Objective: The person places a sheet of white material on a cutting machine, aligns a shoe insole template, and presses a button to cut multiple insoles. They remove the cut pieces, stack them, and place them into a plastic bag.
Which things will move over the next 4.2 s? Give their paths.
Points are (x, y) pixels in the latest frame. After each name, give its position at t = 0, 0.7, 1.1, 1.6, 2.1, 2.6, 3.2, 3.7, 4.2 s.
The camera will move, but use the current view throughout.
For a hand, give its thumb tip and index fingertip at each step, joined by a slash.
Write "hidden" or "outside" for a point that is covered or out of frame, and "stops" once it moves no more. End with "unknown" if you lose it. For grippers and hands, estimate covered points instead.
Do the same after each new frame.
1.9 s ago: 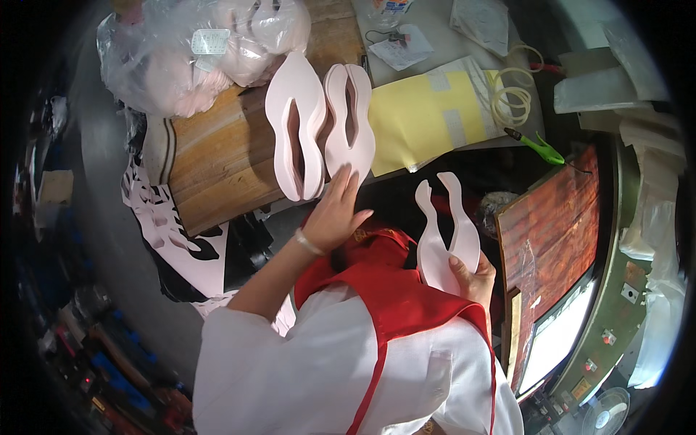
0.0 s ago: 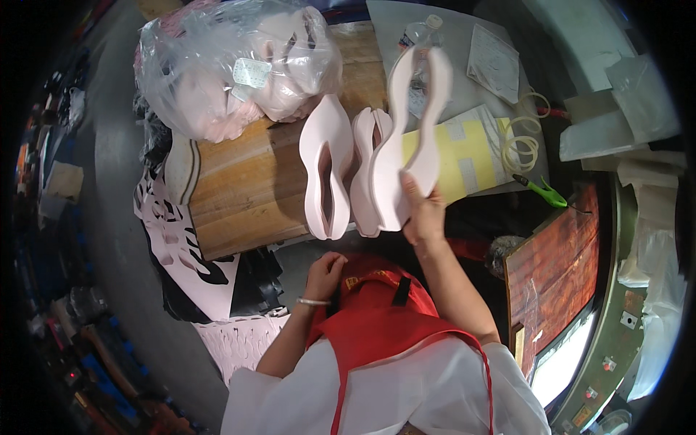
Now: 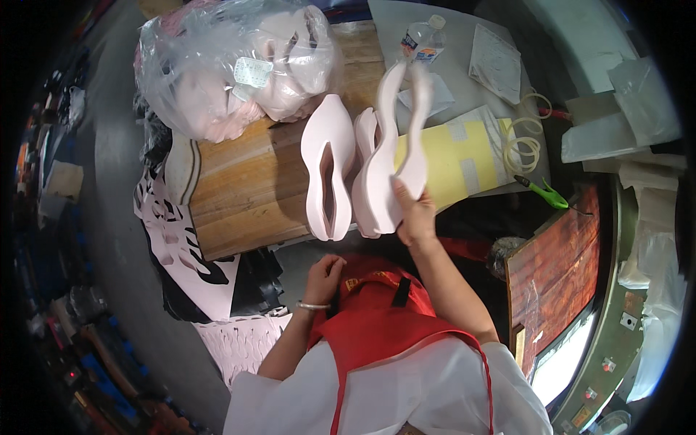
stack of pink forked cut pieces: (389, 183) (370, 183) stops
left hand: (341, 262)/(342, 263) (367, 284)/(366, 280) (424, 315)/(422, 312) (419, 375)/(419, 370) (382, 413)/(380, 410) (378, 398)/(376, 400) (365, 401)/(372, 399) (352, 400)/(361, 398) (350, 419)/(361, 419)
right hand: (398, 181)/(402, 173) (396, 284)/(401, 292) (384, 340)/(379, 338) (346, 378)/(338, 370) (327, 405)/(322, 399) (316, 413)/(315, 408) (309, 412)/(313, 410) outside outside

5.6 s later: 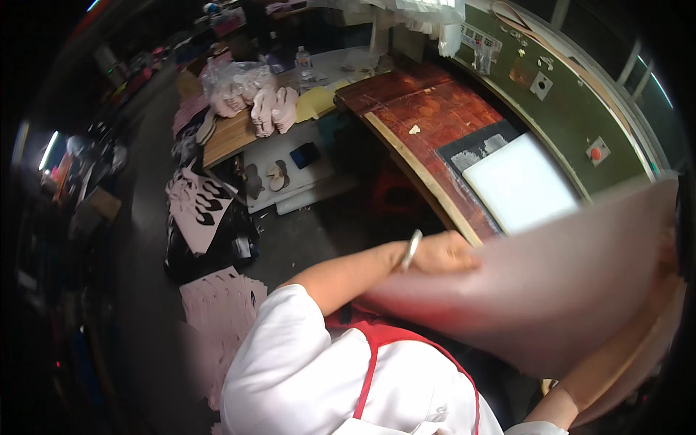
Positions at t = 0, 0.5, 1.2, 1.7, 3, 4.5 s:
large pale pink sheet: (555, 288) (521, 265) (518, 241) (521, 247) (550, 214) (530, 180)
grey insole-shaped cutting die: hidden (583, 349) (583, 349) (583, 349) (544, 189) hidden
red-brown wooden sliding board: (457, 152) (457, 152) (457, 152) (457, 152) (457, 152) (528, 171)
left hand: (472, 270)/(459, 276) (419, 231)/(414, 238) (495, 149)/(495, 147) (468, 204)/(463, 188) (479, 194)/(473, 195) (504, 180)/(502, 179)
right hand: (660, 256)/(661, 245) (534, 363)/(538, 370) (604, 294)/(603, 293) (552, 356)/(557, 365) (528, 215)/(543, 212) (578, 252)/(587, 253)

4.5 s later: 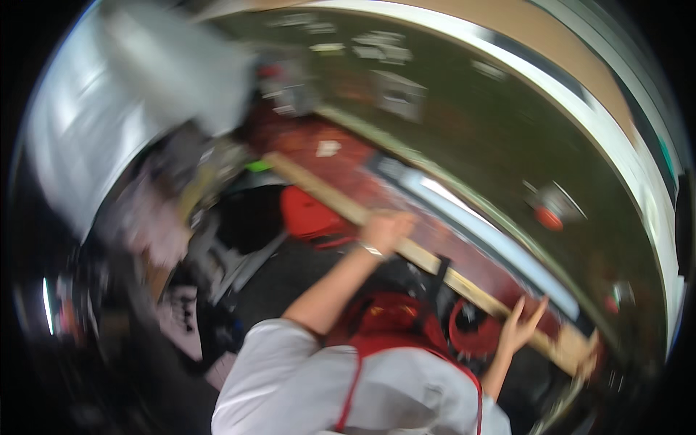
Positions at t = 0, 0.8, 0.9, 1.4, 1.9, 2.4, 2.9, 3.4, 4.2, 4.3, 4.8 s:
large pale pink sheet: (457, 203) (518, 214) (506, 214) (496, 223) (480, 235) stops
grey insole-shaped cutting die: hidden (461, 157) (453, 168) (492, 198) (490, 243) (490, 243) (490, 243) (410, 318) (446, 387) stops
red-brown wooden sliding board: (430, 228) (388, 188) (388, 188) (388, 188) (439, 276) (453, 310) (472, 318) (402, 311) (382, 329) (390, 329) (418, 325)
green and red push button: (612, 302) (612, 302) (612, 302) (612, 302) (612, 372) (535, 423) (535, 423) (535, 423) (535, 423) (540, 421) outside
left hand: (409, 225)/(408, 222) (419, 177)/(419, 161) (411, 196)/(414, 180) (393, 208)/(397, 189) (383, 259)/(382, 252) (372, 240)/(372, 235) (334, 262)/(332, 251) (315, 320)/(314, 318) (315, 321)/(311, 320) (321, 312)/(316, 313) (343, 285)/(335, 284)
right hand: (524, 300)/(544, 293) (440, 204)/(478, 169) (431, 216)/(472, 184) (460, 250)/(503, 222) (612, 358)/(615, 384) (473, 347)/(485, 341) (425, 341)/(441, 340) (377, 343)/(422, 341) (519, 396)/(537, 417) (549, 389)/(563, 410) (478, 379)/(500, 378)

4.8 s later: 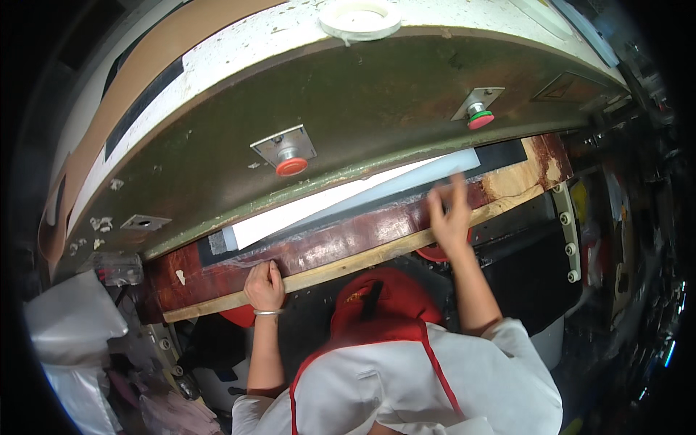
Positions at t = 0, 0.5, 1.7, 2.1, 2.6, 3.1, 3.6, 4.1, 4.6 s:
grey insole-shaped cutting die: (364, 211) (364, 211) (364, 211) (364, 211) (364, 211) (404, 204) (453, 242) (446, 203) (413, 168)
red-brown wooden sliding board: (353, 228) (353, 244) (363, 274) (359, 257) (366, 241) (364, 259) (364, 274) (362, 277) (357, 251)
green and red push button: (480, 119) (480, 119) (480, 119) (489, 121) (511, 125) (511, 125) (511, 125) (511, 125) (474, 105)
left hand: (273, 263)/(271, 269) (294, 298)/(293, 305) (305, 338)/(303, 343) (270, 285)/(270, 292) (266, 273)/(265, 282) (303, 341)/(301, 349) (326, 373)/(322, 376) (308, 353)/(305, 358) (266, 280)/(263, 285)
right hand: (429, 194)/(448, 174) (413, 227)/(423, 204) (426, 216)/(474, 178) (450, 126)/(516, 117) (421, 249)/(421, 246) (399, 246)/(418, 200) (442, 295)/(481, 248) (438, 235)/(487, 185) (442, 121)/(501, 105)

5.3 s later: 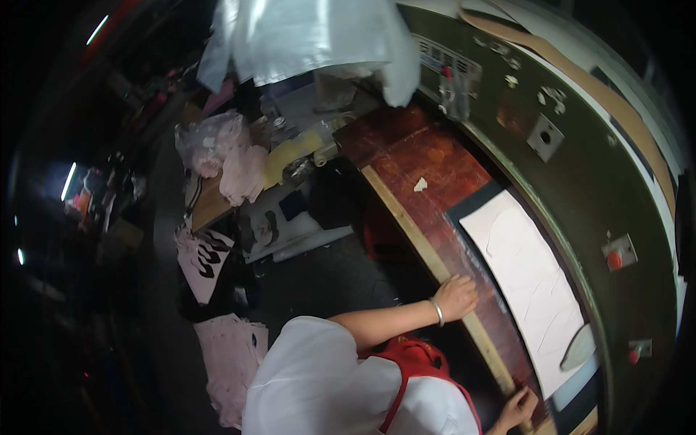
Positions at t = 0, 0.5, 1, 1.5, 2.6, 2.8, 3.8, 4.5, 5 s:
large pale pink sheet: (527, 288) (481, 316) (500, 351) (510, 352) (488, 350) (492, 350) (491, 338) stops
grey insole-shaped cutting die: (580, 347) (542, 387) outside stops
bunch of pink forked cut pieces: hidden hidden hidden (487, 395) (503, 183) (456, 331) (428, 326) (421, 275) (402, 266)
left hand: (470, 304)/(465, 303) (437, 393)/(469, 376) (405, 378)/(430, 381) (467, 424)/(502, 414) (504, 297)/(521, 269) (433, 385)/(466, 367) (391, 364)/(427, 363) (394, 319)/(416, 326) (383, 294)/(404, 290)
right hand: (518, 393)/(528, 389) (502, 406)/(537, 402) outside (494, 429)/(513, 427) (466, 420)/(462, 426) (450, 405)/(442, 409) (450, 369)/(424, 379) (389, 351)/(393, 358) (376, 362)/(377, 370)

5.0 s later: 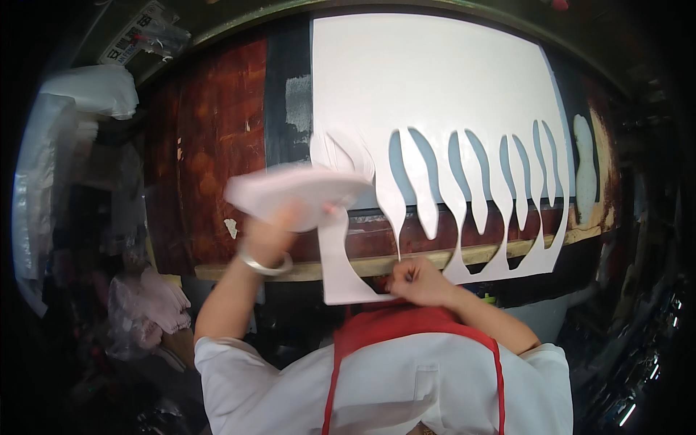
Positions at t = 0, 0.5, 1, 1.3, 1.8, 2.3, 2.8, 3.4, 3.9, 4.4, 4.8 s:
large pale pink sheet: (440, 141) (440, 132) (437, 128) (447, 132) (445, 128) (441, 128) (453, 133) stops
grey insole-shaped cutting die: (586, 169) (586, 169) (582, 164) (580, 165) (580, 148) (338, 79) (364, 38) (364, 38) (364, 38) (361, 72) (434, 86)
red-brown wooden sliding board: (381, 163) (381, 163) (381, 163) (381, 163) (381, 163) (381, 163) (400, 229) (410, 230) (401, 210) (389, 200) (399, 209)
bunch of pink forked cut pieces: (296, 190) (156, 148) (235, 180) stops
left hand: (294, 212)/(310, 186) (176, 171)/(166, 149) (278, 217)/(271, 176) (361, 168)/(345, 139) (359, 171)/(356, 144) (347, 171)/(324, 138) (321, 183)/(311, 170) (320, 162)/(315, 178) (317, 202)/(319, 213) (353, 253)/(344, 269) (357, 267)/(350, 283)
right hand: (392, 285)/(403, 290) (474, 282)/(470, 277) (580, 207)/(588, 200) (566, 207)/(587, 185) (566, 199)/(585, 176) (365, 157)/(382, 105) (545, 50)/(571, 59) (565, 108)/(582, 107) (566, 111)/(575, 103) (392, 180)/(398, 109) (453, 188)/(467, 121)

